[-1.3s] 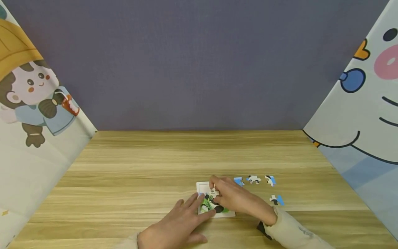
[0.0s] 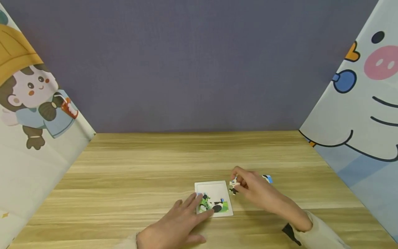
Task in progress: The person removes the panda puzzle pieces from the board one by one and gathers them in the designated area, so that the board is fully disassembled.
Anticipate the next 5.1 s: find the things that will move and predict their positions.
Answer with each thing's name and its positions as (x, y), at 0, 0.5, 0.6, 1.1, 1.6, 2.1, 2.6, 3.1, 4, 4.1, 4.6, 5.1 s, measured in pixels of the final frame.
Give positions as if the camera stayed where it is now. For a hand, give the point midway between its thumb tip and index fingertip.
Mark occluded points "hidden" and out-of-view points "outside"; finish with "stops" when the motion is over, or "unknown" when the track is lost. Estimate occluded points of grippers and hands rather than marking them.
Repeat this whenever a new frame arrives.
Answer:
black and white panda puzzle piece: (234, 187) (246, 182) (248, 181) (253, 189) (254, 195) (253, 195) (254, 196) (253, 197) hidden hidden hidden (253, 196)
right hand: (235, 186) (248, 180) (249, 180) (254, 188) (254, 194) (254, 195) (253, 196) (252, 194) (231, 187) (226, 187) (212, 189) (205, 199)

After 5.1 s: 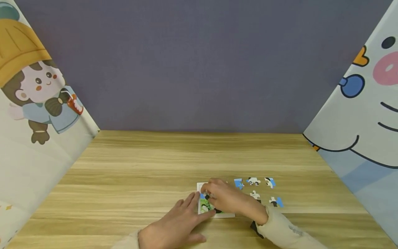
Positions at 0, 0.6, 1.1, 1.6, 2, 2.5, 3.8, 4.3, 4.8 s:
blue and green puzzle piece: (205, 196) (205, 197) (206, 196) (219, 178) (236, 183) (241, 197) (242, 200) hidden hidden
right hand: (207, 199) (207, 200) (207, 199) (221, 179) (238, 182) (242, 198) (243, 199) (236, 197) (223, 213)

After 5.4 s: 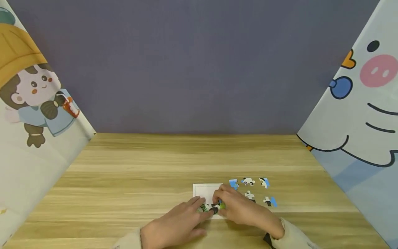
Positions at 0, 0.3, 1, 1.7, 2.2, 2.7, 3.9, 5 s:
green corner puzzle piece with blue tab: (221, 206) (222, 205) (221, 205) (238, 202) (267, 208) (278, 214) (276, 219) hidden
left hand: (212, 227) (212, 226) (211, 226) (212, 224) (204, 222) (199, 223) stops
right hand: (218, 213) (218, 212) (220, 206) (238, 203) (266, 209) (276, 213) (275, 221) (237, 201)

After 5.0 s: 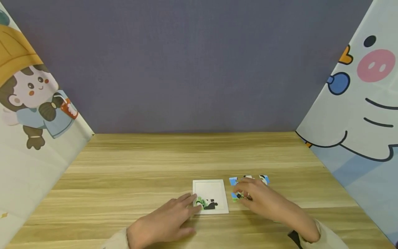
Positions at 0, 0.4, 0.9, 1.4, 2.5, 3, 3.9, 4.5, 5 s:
black and green puzzle piece: (210, 205) (210, 205) (209, 206) (210, 206) (209, 200) (235, 193) (255, 215) stops
left hand: (201, 222) (200, 223) (201, 224) (200, 221) (200, 218) (199, 217) (200, 217) (198, 215) (198, 214)
right hand: (238, 199) (218, 200) (210, 211) (211, 213) (212, 201) (237, 194) (258, 214) stops

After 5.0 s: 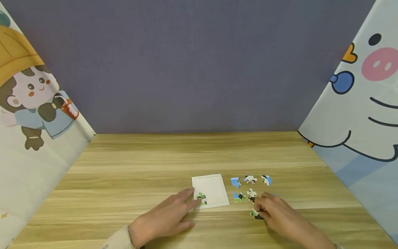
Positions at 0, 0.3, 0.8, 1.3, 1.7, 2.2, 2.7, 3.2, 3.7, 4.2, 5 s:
green leafy corner puzzle piece: (201, 198) (201, 198) (201, 198) (200, 197) (201, 200) (201, 199) (201, 198) (201, 198) (206, 193) (214, 194) (233, 201)
left hand: (199, 214) (199, 215) (200, 215) (200, 217) (196, 204) (197, 196) unknown
right hand: (261, 217) (258, 214) (231, 199) (201, 203) (201, 202) (202, 201) (202, 199) (203, 197) (207, 196) (215, 194) (234, 201)

